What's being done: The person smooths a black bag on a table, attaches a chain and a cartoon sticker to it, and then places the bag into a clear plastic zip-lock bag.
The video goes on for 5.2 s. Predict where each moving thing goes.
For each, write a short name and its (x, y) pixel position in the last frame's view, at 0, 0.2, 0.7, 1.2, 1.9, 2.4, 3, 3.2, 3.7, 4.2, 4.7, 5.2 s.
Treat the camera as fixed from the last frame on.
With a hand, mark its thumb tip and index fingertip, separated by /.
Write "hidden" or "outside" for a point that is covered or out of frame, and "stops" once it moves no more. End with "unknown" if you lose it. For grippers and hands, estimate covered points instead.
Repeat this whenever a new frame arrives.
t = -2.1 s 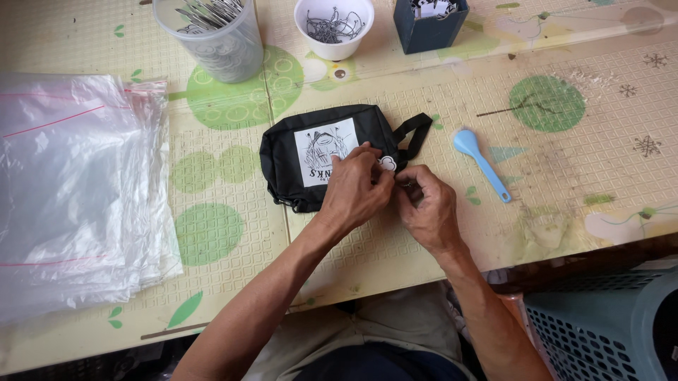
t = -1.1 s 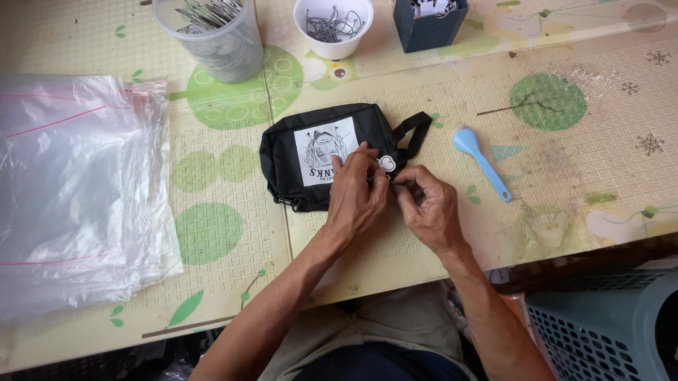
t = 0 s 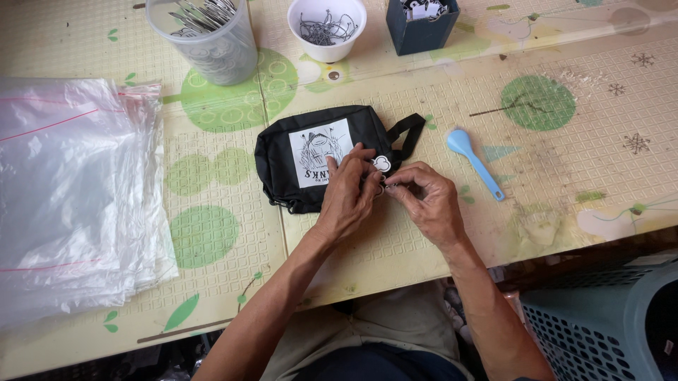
small metal chain pin: (382, 186) (383, 185) (384, 174) (384, 176) (382, 174) (383, 174) (381, 176) (381, 176) (380, 175) (378, 176) (386, 176) (382, 172)
left hand: (380, 175)/(377, 177) (380, 176)/(377, 178) (381, 177)/(378, 179) (380, 174)/(377, 177) (375, 178)/(378, 174) (377, 178)/(380, 175) (377, 178)/(379, 177) (377, 176)/(377, 177) (373, 174)/(374, 174) (381, 185)/(379, 169) (380, 190)/(375, 154) (378, 188)/(376, 153)
right hand: (388, 184)/(386, 180) (382, 189)/(386, 183) (386, 176)/(388, 168) (389, 175)/(384, 176) (387, 175)/(390, 172) (388, 174)/(395, 170) (386, 176)/(394, 173) (386, 174)/(390, 170) (383, 176)/(383, 176) (385, 176)/(384, 175) (396, 173)/(397, 174) (386, 168)/(385, 171)

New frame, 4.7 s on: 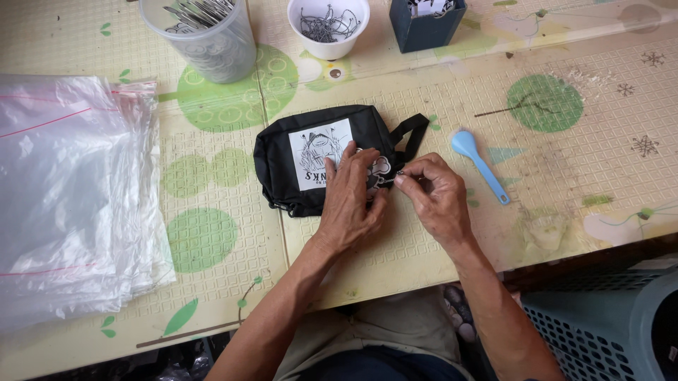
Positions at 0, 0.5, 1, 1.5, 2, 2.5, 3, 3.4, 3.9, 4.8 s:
cartoon skull and crossbones sticker: (373, 173) (367, 170) (365, 169) (365, 172) (359, 176) (357, 174) (363, 167) (364, 161) (363, 162) (337, 177)
small metal chain pin: (389, 180) (385, 176) (370, 181) (388, 163) hidden hidden hidden hidden hidden hidden
left hand: (382, 194)/(378, 157) (381, 192)/(379, 156) (379, 185)/(376, 181) (387, 189)/(375, 140) (385, 194)/(366, 142) (381, 193)/(364, 152) (383, 195)/(374, 161) (373, 186)/(386, 169) (370, 190)/(377, 172) (264, 137)/(266, 153)
right hand: (399, 176)/(400, 178) (389, 172)/(389, 175) (378, 177)/(378, 182) (392, 165)/(393, 168) (386, 166)/(388, 170) (385, 163)/(385, 165) (380, 157)/(378, 154) (384, 156)/(383, 152) (377, 181)/(374, 141) (445, 17)/(441, 17)

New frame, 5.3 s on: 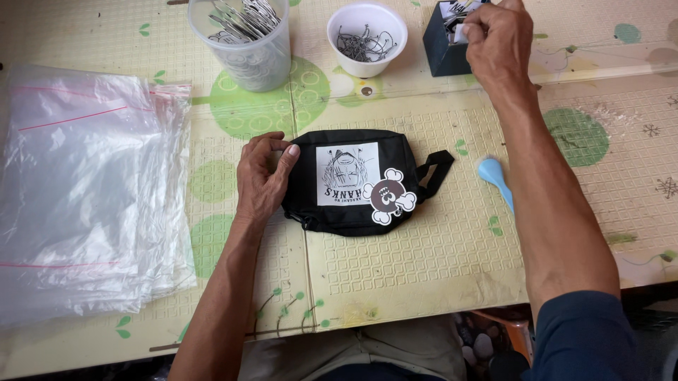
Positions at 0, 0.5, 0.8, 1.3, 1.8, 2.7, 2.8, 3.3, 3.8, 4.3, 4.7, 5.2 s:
black pouch with white printed patch: (350, 180) (351, 183) (351, 183) (351, 183) (351, 183) (349, 183) (350, 182) (350, 182) (350, 183) (372, 187) stops
black and white CHIPIND label: hidden (370, 128) (346, 163) (334, 168) (342, 166) (336, 178) (335, 177) (327, 182) (342, 196) stops
clear plastic zip-lock bag: (87, 194) (87, 194) (87, 194) (87, 194) (87, 194) (87, 194) (87, 194) (87, 194) (87, 194) (87, 194) (78, 209) (82, 205)
left hand: (295, 149)/(291, 150) (297, 150)/(285, 132) (308, 154)/(299, 126) (316, 163)/(315, 153) (305, 155)/(308, 146) (290, 147)/(288, 137) (294, 149)/(293, 140) (293, 154)/(294, 141) (290, 155)/(293, 143) (251, 150)/(235, 132) (148, 136)/(118, 146) (136, 134)/(118, 142)
right hand: (466, 27)/(464, 23) (372, 141)/(368, 127) (355, 164)/(352, 153) (364, 153)/(350, 152) (356, 161)/(347, 160) (343, 167)/(347, 164) (347, 184)/(355, 176) (337, 179)/(341, 178) (406, 171)/(400, 146) (430, 179)/(423, 157) (429, 183)/(425, 160) (431, 182)/(428, 161)

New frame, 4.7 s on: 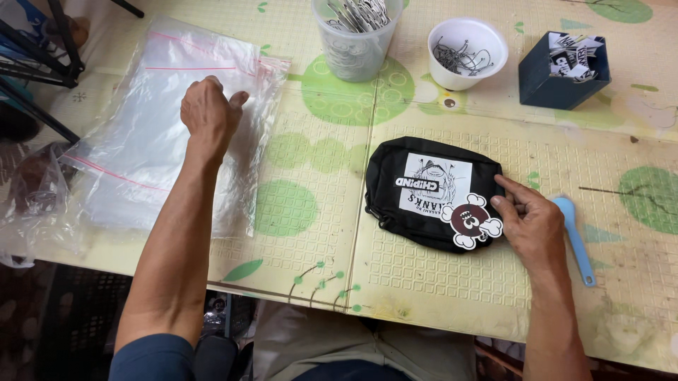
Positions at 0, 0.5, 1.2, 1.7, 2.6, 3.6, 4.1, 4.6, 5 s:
black pouch with white printed patch: (434, 193) (434, 193) (434, 193) (434, 193) (434, 193) (434, 193) (449, 190) (457, 203) (458, 202)
cartoon skull and crossbones sticker: (470, 220) (470, 220) (470, 220) (470, 220) (470, 220) (470, 220) (503, 230) (514, 233) (513, 230)
black and white CHIPIND label: (417, 184) (417, 184) (417, 184) (417, 184) (417, 184) (417, 184) (443, 188) (449, 202) (446, 199)
clear plastic zip-lock bag: (172, 143) (172, 142) (172, 140) (189, 135) (315, 161) (307, 164) (323, 164) (326, 167) (329, 166)
left hand: (244, 95)/(218, 97) (233, 92)/(216, 95) (235, 89)/(218, 75) (240, 57)/(231, 67) (347, 232)/(341, 216) (348, 202)/(353, 185) (393, 214)/(391, 189) (378, 218)/(387, 180) (383, 224)/(392, 169)
right hand: (497, 200)/(497, 178) (497, 201)/(500, 179) (498, 200)/(501, 180) (499, 200)/(502, 179) (498, 198)/(514, 175) (401, 214)/(398, 204) (425, 223)/(413, 203) (449, 238)/(410, 213) (436, 232)/(402, 212)

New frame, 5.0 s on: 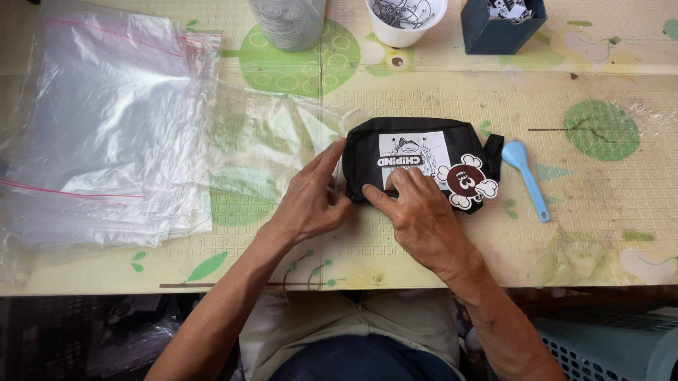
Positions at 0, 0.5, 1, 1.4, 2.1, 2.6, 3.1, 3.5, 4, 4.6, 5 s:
black pouch with white printed patch: (413, 163) (405, 161) (391, 162) (389, 164) (357, 160) (335, 153) (334, 153) (331, 153) (368, 161) (346, 157) (347, 159)
cartoon skull and crossbones sticker: (465, 181) (452, 184) (439, 181) (433, 186) (392, 186) (368, 176) (369, 179) (365, 171) (407, 181) (392, 175) (385, 180)
black and white CHIPIND label: (399, 161) (391, 155) (377, 159) (375, 159) (354, 154) hidden hidden hidden hidden (331, 149) (334, 151)
clear plastic zip-lock bag: (275, 146) (276, 148) (277, 148) (278, 149) (274, 153) (267, 152) (265, 153) (264, 154) (295, 148) (294, 150) (296, 154)
left hand: (341, 197)/(342, 139) (349, 209)/(350, 143) (337, 193)/(351, 144) (351, 174)/(353, 145) (347, 166)/(351, 149) (331, 158)/(339, 143) (331, 160)/(339, 147) (337, 159)/(343, 148) (380, 167)/(389, 148) (372, 162)/(373, 147) (313, 125)/(286, 101)
right hand: (396, 197)/(359, 182) (378, 191)/(351, 184) (367, 198)/(355, 191) (420, 181)/(428, 168) (426, 170)/(429, 158) (383, 181)/(410, 149) (371, 217)/(373, 159) (355, 205)/(369, 148) (397, 213)/(416, 155) (375, 202)/(394, 152) (392, 196)/(417, 149)

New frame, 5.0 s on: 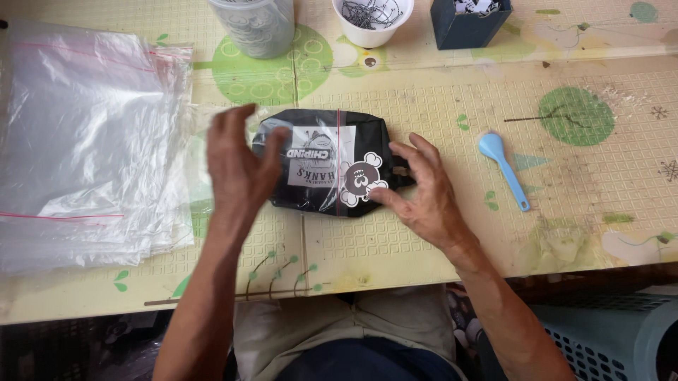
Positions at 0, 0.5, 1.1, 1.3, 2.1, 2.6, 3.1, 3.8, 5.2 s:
black pouch with white printed patch: (322, 161) (312, 158) (303, 158) (302, 156) (304, 157) (304, 158) (302, 160) (290, 152) (311, 156)
cartoon skull and crossbones sticker: (361, 179) (340, 183) (338, 181) (337, 180) (337, 179) (336, 180) (331, 182) (321, 188) hidden
black and white CHIPIND label: (308, 153) (299, 150) hidden hidden hidden hidden hidden (269, 139) (300, 151)
clear plastic zip-lock bag: (270, 159) (258, 160) (257, 157) (261, 158) (264, 157) (264, 157) (261, 156) (263, 135) (292, 153)
left hand: (285, 129)/(255, 106) (229, 143)/(212, 134) (335, 132)/(316, 131) (337, 131)/(323, 125) (332, 121)/(319, 120) (333, 120)/(325, 113) (327, 126)/(324, 117) (317, 154)/(316, 144) (383, 152)/(376, 144)
right hand: (369, 195)/(392, 147) (359, 172)/(377, 164) (367, 160)/(374, 152) (349, 199)/(368, 167) (351, 190)/(357, 173) (350, 190)/(357, 174) (345, 190)/(352, 172) (346, 192)/(349, 177) (387, 168)/(380, 160)

